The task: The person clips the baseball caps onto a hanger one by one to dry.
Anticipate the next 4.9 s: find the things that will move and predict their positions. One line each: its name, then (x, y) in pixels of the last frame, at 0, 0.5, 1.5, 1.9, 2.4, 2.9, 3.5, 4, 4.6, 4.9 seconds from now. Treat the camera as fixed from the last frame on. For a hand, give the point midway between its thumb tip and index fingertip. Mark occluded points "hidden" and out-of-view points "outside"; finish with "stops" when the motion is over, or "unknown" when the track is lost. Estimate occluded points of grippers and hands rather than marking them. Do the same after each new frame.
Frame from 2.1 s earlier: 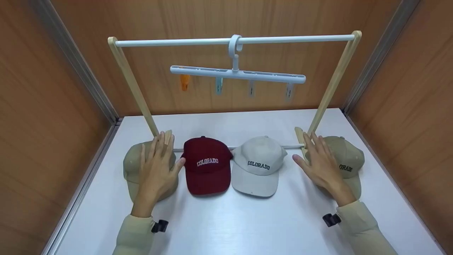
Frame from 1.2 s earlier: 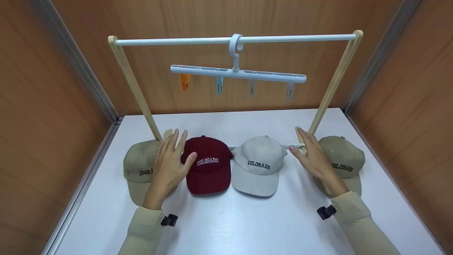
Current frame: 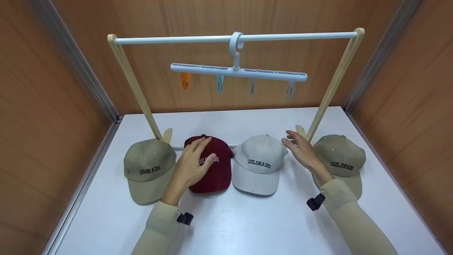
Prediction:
left hand: (210, 147) (215, 148) (221, 151) (220, 151) unknown
right hand: (282, 135) (279, 137) (274, 140) stops

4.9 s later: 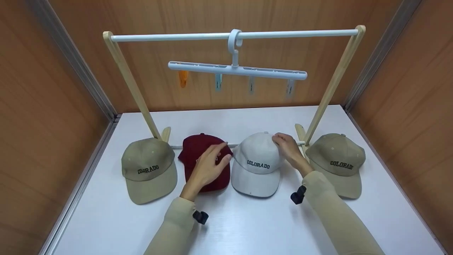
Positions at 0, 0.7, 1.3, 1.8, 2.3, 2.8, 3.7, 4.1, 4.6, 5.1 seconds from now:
left hand: (225, 149) (227, 148) (228, 146) (231, 144) (231, 142) (234, 140) (236, 140) stops
right hand: (271, 140) (267, 137) (265, 136) (264, 137) (260, 137) (259, 138) stops

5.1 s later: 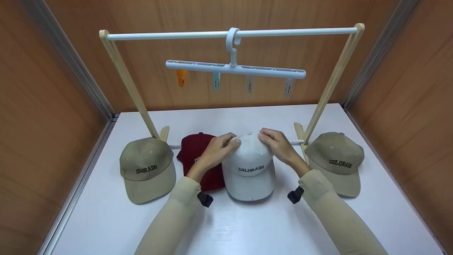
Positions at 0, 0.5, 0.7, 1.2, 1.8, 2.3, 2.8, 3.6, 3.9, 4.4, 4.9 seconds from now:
white baseball cap: (249, 166) (249, 165) (249, 166) (249, 165) (251, 164) (255, 162) (261, 160) (267, 158) (269, 157) (271, 154) (273, 151)
left hand: (238, 141) (239, 143) (239, 143) (239, 142) (240, 141) (243, 140) (248, 139) (253, 137) (255, 135) (256, 132) (259, 128)
right hand: (255, 138) (257, 139) (257, 139) (258, 139) (261, 139) (265, 139) (272, 138) (277, 136) (280, 135) (282, 132) (285, 127)

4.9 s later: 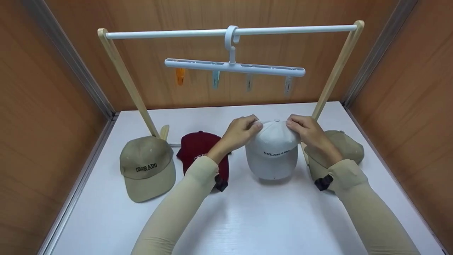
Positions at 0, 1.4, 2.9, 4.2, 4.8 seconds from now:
white baseball cap: (273, 149) (278, 143) (281, 132) (286, 126) (288, 126)
left hand: (259, 126) (266, 119) (272, 108) (273, 102) (274, 98)
right hand: (284, 126) (293, 118) (295, 107) (296, 99) (296, 99)

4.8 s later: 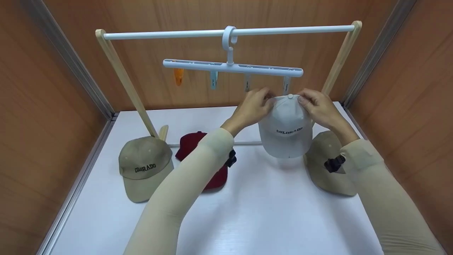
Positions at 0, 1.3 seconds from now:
left hand: (272, 98) (289, 73)

